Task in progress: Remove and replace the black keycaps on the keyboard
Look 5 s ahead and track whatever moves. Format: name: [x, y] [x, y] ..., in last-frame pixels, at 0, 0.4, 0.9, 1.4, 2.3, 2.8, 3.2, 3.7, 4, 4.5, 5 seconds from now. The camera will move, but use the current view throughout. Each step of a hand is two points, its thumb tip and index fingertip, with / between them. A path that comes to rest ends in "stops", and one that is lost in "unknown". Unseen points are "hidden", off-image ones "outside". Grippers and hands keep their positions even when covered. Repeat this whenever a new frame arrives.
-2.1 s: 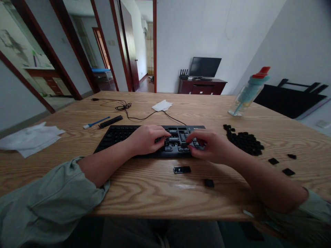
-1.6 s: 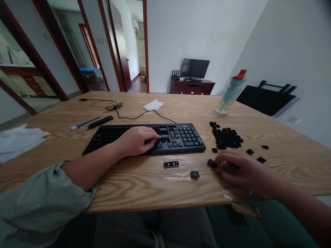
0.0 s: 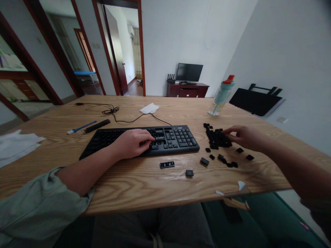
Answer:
left hand: [149, 142]/[155, 142] [149, 142]/[154, 142] [149, 142]/[154, 142] [149, 141]/[154, 141] [149, 141]/[153, 141] [138, 131]/[141, 130] [97, 214]/[107, 203] [121, 242]/[114, 222] [118, 245]/[118, 225] stops
right hand: [225, 136]/[221, 136] [214, 129]/[213, 131] [226, 127]/[224, 129] [233, 136]/[232, 137] [204, 139]/[205, 128] [213, 135]/[211, 130] outside/[187, 237] [175, 221]/[178, 198] [175, 221]/[172, 205] [188, 246]/[178, 236] [225, 167]/[225, 162]

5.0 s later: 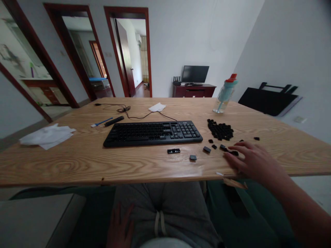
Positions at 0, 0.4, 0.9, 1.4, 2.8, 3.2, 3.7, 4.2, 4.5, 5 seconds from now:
small black keycap: [223, 147] [221, 137] [161, 136] [167, 124] hidden hidden hidden hidden hidden hidden
left hand: [130, 220]/[130, 207] [130, 224]/[132, 209] [161, 141]/[162, 139] [165, 126]/[167, 122] [170, 122]/[172, 122] [171, 123]/[174, 123] [171, 123]/[173, 124] [171, 123]/[173, 123] [171, 123]/[173, 124] [161, 120]/[168, 120]
right hand: [226, 154]/[227, 151] [220, 140]/[219, 141] [158, 133]/[166, 142] [167, 125]/[165, 131] [183, 110]/[181, 113] [183, 112]/[180, 115] [182, 112]/[180, 115] [182, 114]/[180, 117] [180, 119]/[178, 119] [175, 123]/[172, 123]

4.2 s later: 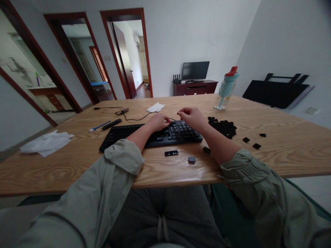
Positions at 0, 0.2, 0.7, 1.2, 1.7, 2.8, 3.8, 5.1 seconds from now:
left hand: [169, 123]/[171, 124] [169, 124]/[171, 124] [158, 121]/[166, 120] [119, 121]/[122, 120] [117, 120]/[119, 120] [116, 120]/[118, 119] [115, 120]/[118, 119] [124, 120]/[129, 118]
right hand: [179, 114]/[177, 116] [178, 119]/[175, 119] [173, 123]/[170, 123] [173, 122]/[171, 122] [173, 123]/[171, 123] [173, 123]/[171, 124] [175, 124]/[172, 124] [166, 123]/[165, 123]

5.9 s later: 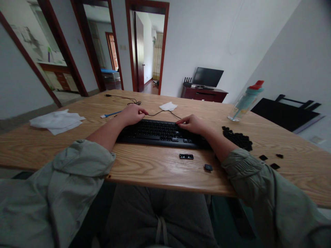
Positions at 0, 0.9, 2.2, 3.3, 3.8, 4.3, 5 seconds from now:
black keycap: hidden hidden [254, 168] [184, 114] [186, 117] [180, 110] [181, 125]
left hand: [143, 115]/[147, 114] [175, 125]/[177, 125] [171, 123]/[177, 119] [186, 117]/[185, 113] [187, 121]/[188, 116] [179, 112]/[183, 108] [148, 112]/[149, 110]
right hand: [180, 125]/[177, 124] [184, 123]/[177, 122] [254, 171]/[245, 165] [186, 112]/[187, 113] [188, 114]/[187, 116] [182, 112]/[180, 110] [183, 125]/[181, 125]

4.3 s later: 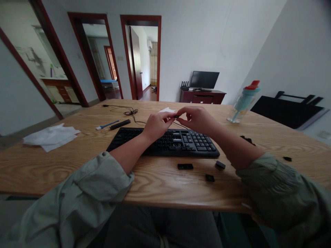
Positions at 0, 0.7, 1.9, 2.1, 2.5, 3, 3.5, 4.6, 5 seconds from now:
black keycap: [176, 117] [180, 131] [181, 131] [180, 131] [181, 130] [180, 131] [180, 131] [180, 131] hidden
left hand: [175, 119]/[178, 115] [144, 121]/[145, 119] [144, 122]/[146, 119] [144, 121]/[146, 119] [144, 121]/[146, 119] [146, 123]/[148, 121] [147, 124]/[149, 122] [147, 124]/[150, 122] [150, 124]/[152, 122]
right hand: [178, 120]/[176, 118] [181, 131]/[179, 132] [183, 134]/[178, 133] [182, 133]/[179, 133] [182, 132]/[178, 134] [184, 135]/[176, 134] stops

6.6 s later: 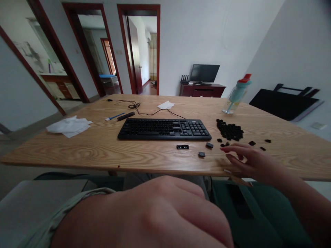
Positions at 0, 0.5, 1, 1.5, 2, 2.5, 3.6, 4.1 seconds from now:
right hand: [228, 158]/[220, 153] [189, 209]/[196, 188] [189, 206]/[191, 189] [190, 205]/[192, 189] [191, 205]/[192, 189] [190, 205]/[192, 189] [190, 204]/[193, 189] [190, 207]/[190, 187]

